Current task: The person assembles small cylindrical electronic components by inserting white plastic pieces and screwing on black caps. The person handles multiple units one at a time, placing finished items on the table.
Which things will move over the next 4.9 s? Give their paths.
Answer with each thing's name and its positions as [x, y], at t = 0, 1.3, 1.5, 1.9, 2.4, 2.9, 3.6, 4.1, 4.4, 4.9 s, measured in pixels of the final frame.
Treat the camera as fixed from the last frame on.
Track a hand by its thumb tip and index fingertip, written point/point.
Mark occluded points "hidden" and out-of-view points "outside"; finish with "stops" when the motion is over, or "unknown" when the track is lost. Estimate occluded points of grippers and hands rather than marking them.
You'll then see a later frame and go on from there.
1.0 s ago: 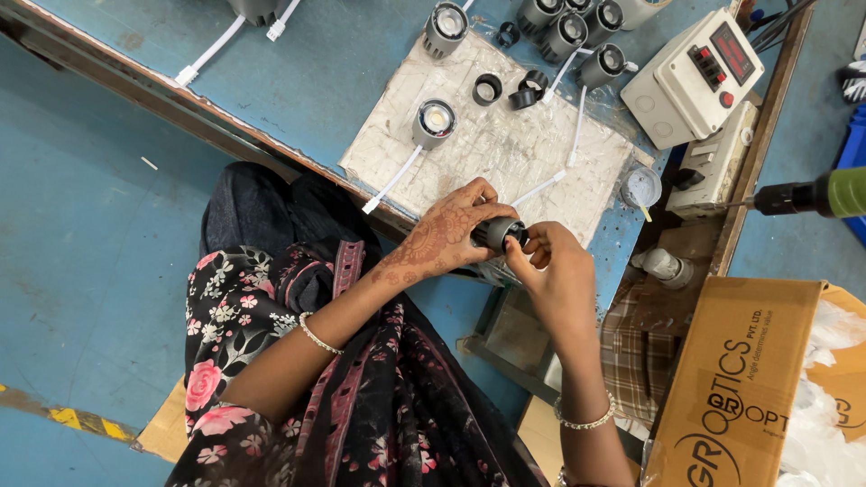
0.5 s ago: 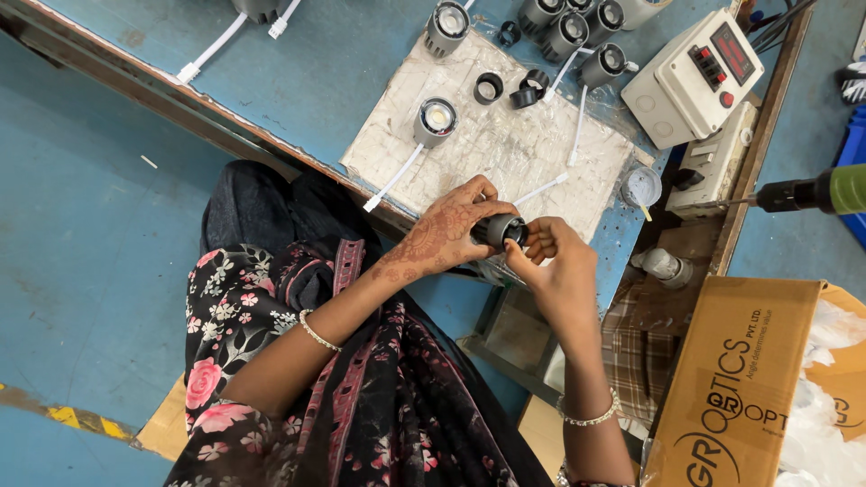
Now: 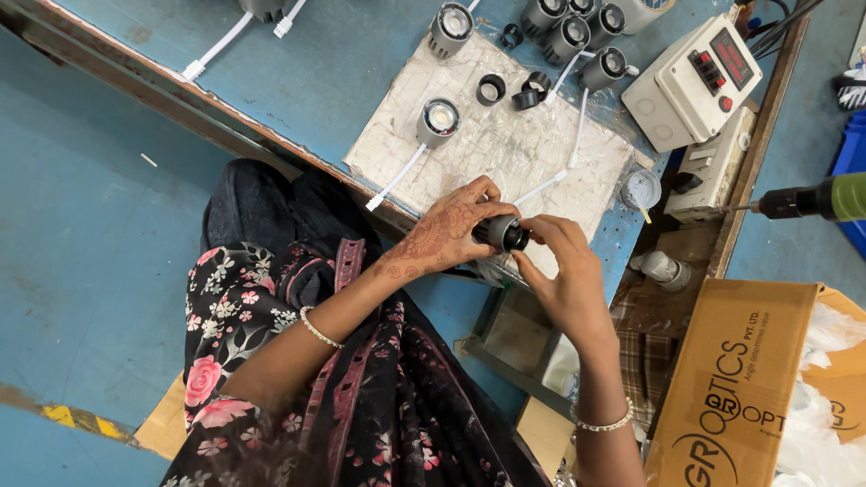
right hand: [513, 256]/[525, 224] [511, 252]/[535, 238] [510, 231]/[535, 246] [507, 244]/[535, 238] [511, 248]/[538, 237] [513, 252]/[539, 229] [511, 248]/[540, 226] [517, 228]/[542, 230] [517, 256]/[542, 235] [516, 251]/[543, 230]

